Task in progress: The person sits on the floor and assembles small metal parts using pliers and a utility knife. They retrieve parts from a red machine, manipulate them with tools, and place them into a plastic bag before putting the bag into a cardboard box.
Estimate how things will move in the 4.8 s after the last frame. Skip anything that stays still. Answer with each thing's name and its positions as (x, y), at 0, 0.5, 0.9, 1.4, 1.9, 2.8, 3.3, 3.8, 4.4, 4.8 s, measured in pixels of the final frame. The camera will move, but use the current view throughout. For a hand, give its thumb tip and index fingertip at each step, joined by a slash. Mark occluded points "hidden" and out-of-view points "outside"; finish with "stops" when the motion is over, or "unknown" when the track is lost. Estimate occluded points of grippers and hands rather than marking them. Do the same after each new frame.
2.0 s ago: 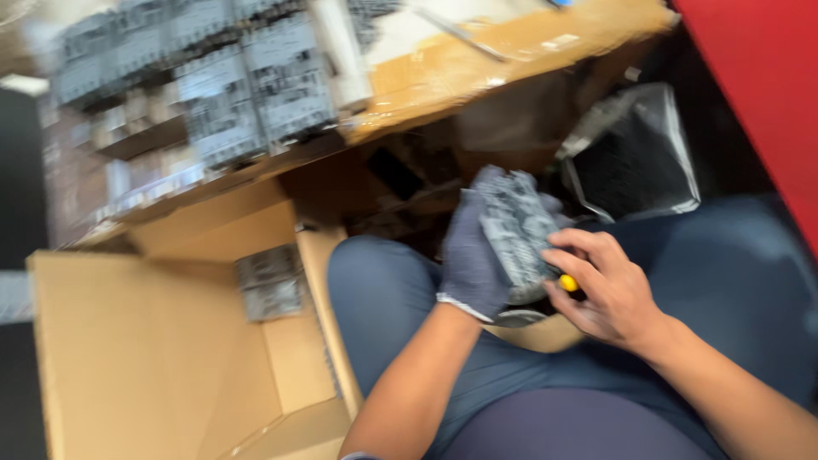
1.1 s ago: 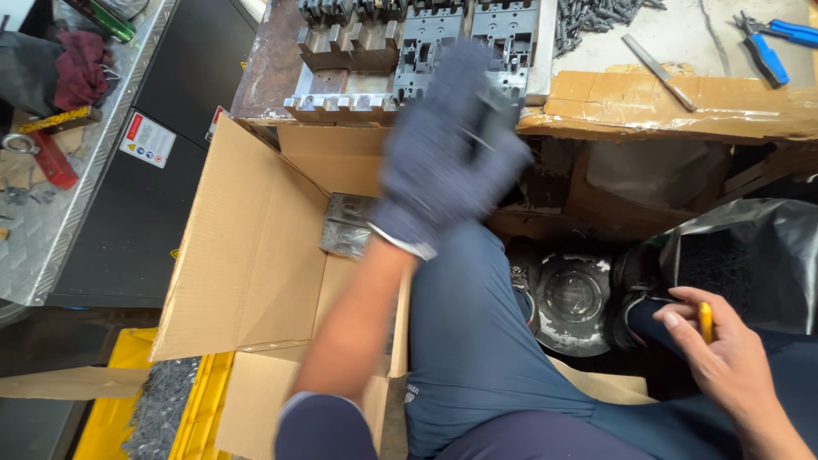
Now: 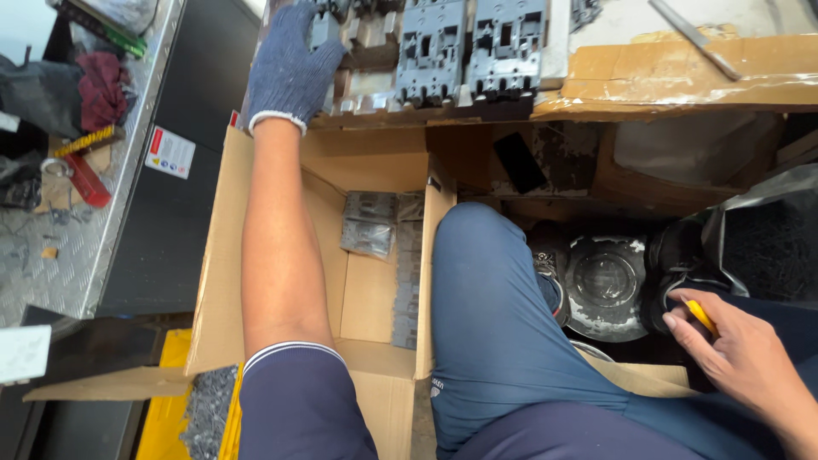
grey plastic breaker housing: (325, 32) (311, 66) stops
grey plastic breaker housing: (429, 51) (429, 51) (429, 51) (434, 41) (713, 245) hidden hidden hidden (681, 248) (633, 177)
yellow utility knife: (699, 313) (675, 297) (684, 302) (696, 316) (787, 278) (759, 22) stops
small clear plastic bag: hidden hidden hidden hidden hidden hidden hidden hidden (810, 293) (735, 310)
left hand: (335, 48)/(312, 10) (232, 28)/(190, 14) (302, 43)/(278, 33) (437, 20)/outside (664, 256)/(681, 209) (684, 343)/(687, 334) (694, 355)/(698, 343) (693, 335)/(696, 320) (673, 275)/(677, 242) (594, 153)/(648, 142)
right hand: (665, 319)/(679, 293) (670, 316)/(666, 282) (671, 318)/(669, 287) (668, 319)/(671, 296) (759, 298)/(764, 278) outside (703, 145)/(720, 135) (703, 134)/(713, 130) outside/(784, 267) (725, 286)/(692, 273)

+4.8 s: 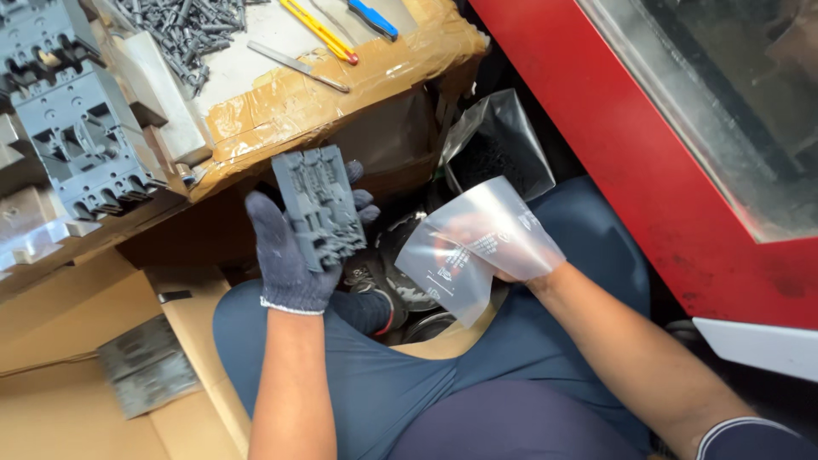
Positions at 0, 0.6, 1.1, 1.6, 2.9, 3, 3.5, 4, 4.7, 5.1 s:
grey plastic breaker housing: (320, 207) (454, 298) (439, 272) (360, 258) (362, 253) (353, 248) (396, 259) (438, 298) (401, 261) (412, 260)
small clear plastic bag: (476, 245) (469, 220) (453, 244) (407, 233) (418, 227) (427, 217) (437, 210) (463, 182) (398, 196) (428, 190)
left hand: (283, 199)/(330, 161) (445, 329)/(461, 273) (434, 300)/(435, 252) (345, 269)/(356, 245) (342, 253)/(351, 236) (334, 250)/(343, 232) (385, 266)/(389, 230) (428, 308)/(445, 248) (390, 267)/(390, 226) (409, 263)/(405, 230)
right hand: (459, 234)/(439, 234) (453, 216)/(445, 216) (444, 231)/(436, 229) (452, 229)/(441, 223) (444, 225)/(433, 243) (455, 214)/(436, 228) (463, 201)/(444, 225) (485, 183)/(461, 191) (443, 249)/(447, 219) (428, 258)/(441, 256)

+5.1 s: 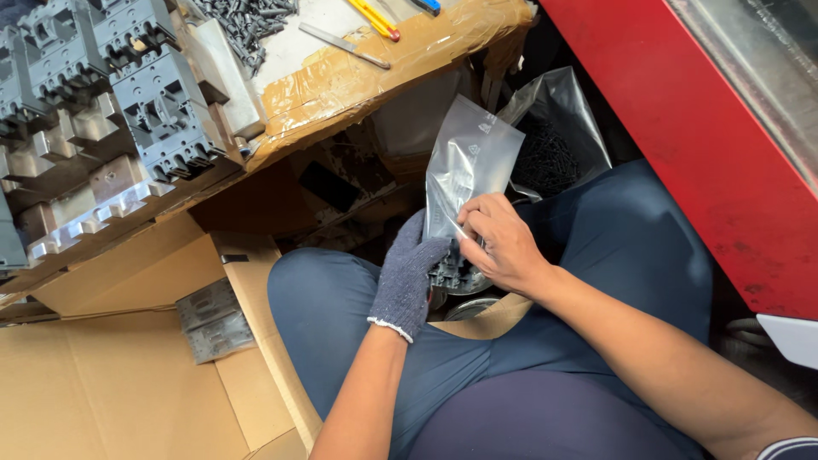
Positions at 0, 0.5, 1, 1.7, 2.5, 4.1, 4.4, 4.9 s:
grey plastic breaker housing: (450, 240) (462, 236) (462, 234) (440, 279) (252, 280) (228, 364) stops
small clear plastic bag: (468, 169) (461, 224) (461, 229) (444, 278) (247, 277) (228, 366) stops
left hand: (444, 240)/(443, 209) (445, 246)/(444, 219) (479, 257)/(458, 214) (402, 229)/(404, 215) (226, 291)/(199, 282) (177, 300)/(166, 296) (513, 248)/(508, 236) (530, 278)/(524, 262)
right hand: (465, 237)/(477, 235) (478, 216)/(493, 225) (485, 225)/(494, 225) (461, 254)/(419, 284) (458, 274)/(446, 246) unknown

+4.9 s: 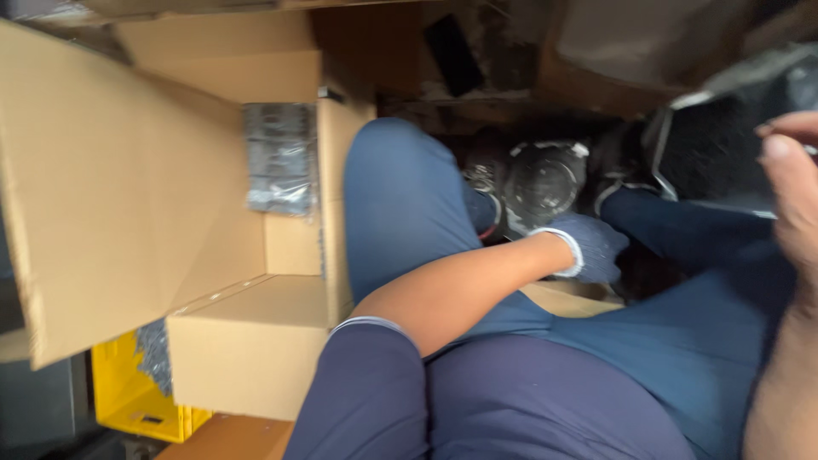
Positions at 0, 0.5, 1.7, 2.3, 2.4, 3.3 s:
left hand: (608, 275)/(609, 253) (583, 276)/(584, 258) (578, 276)/(575, 262) (584, 276)/(574, 265) (585, 276)/(574, 265) (590, 275)/(598, 257)
right hand: (747, 153)/(748, 146) (740, 163)/(733, 154) (574, 199)/(586, 170) (569, 209)/(580, 176) (569, 210)/(579, 177) (580, 206)/(586, 172)

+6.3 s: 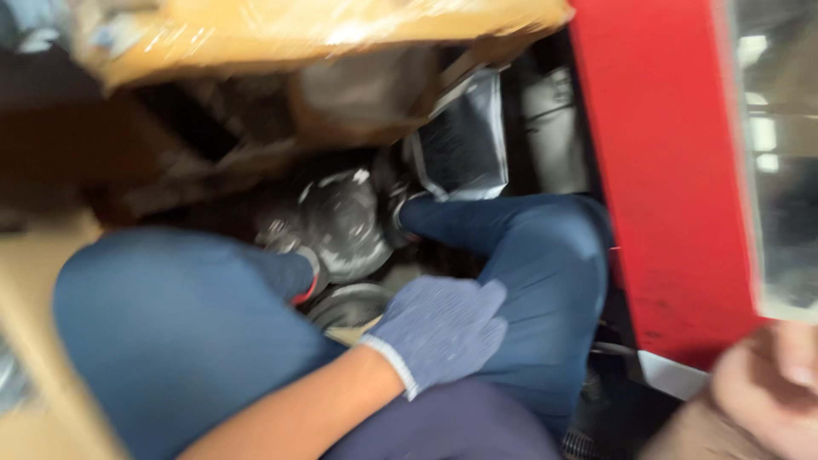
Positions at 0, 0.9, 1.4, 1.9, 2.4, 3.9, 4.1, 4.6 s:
grey plastic breaker housing with sprue: hidden hidden hidden hidden hidden (420, 203) (426, 200) (411, 150)
red sliding machine door with window and black handle: (709, 166) outside outside outside outside outside outside outside
left hand: (494, 325)/(478, 316) outside outside outside outside outside outside (438, 184)/(400, 122)
right hand: outside (767, 161)/(675, 147) outside unknown

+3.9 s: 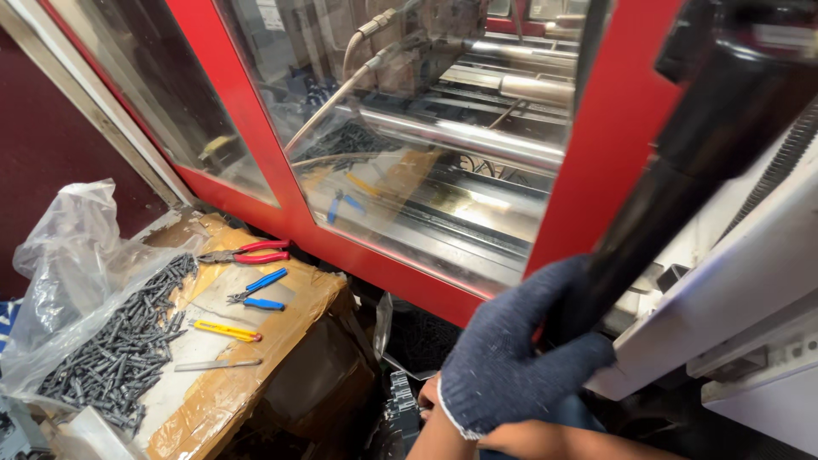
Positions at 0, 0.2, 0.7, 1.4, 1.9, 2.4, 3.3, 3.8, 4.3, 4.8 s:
grey plastic breaker housing with sprue: (401, 409) (399, 406) (349, 394) (328, 411) (331, 429) (348, 436) (402, 445) (397, 414) (314, 445) (319, 441)
blue-handled cutting pliers: (259, 293) (259, 293) (259, 293) (317, 291) (374, 441) (384, 443) (385, 379) (397, 354) (375, 452) (380, 447)
red sliding machine door with window and black handle: (415, 141) (440, 285) stops
left hand: (603, 355)/(588, 265) (546, 383)/(519, 295) (373, 401)/(336, 382) (319, 405)/(318, 381) (291, 432)/(329, 395) (340, 430)/(338, 396) (371, 428)/(386, 406) (415, 448)/(367, 394) (298, 455)/(305, 406) (317, 448)/(310, 401)
right hand: (493, 446)/(477, 440) (460, 427)/(452, 416) (369, 365)/(359, 353) (337, 293)/(332, 285) outside/(381, 414) outside/(394, 418) (396, 389)/(390, 373) (407, 359)/(404, 353) outside/(376, 428) outside/(381, 427)

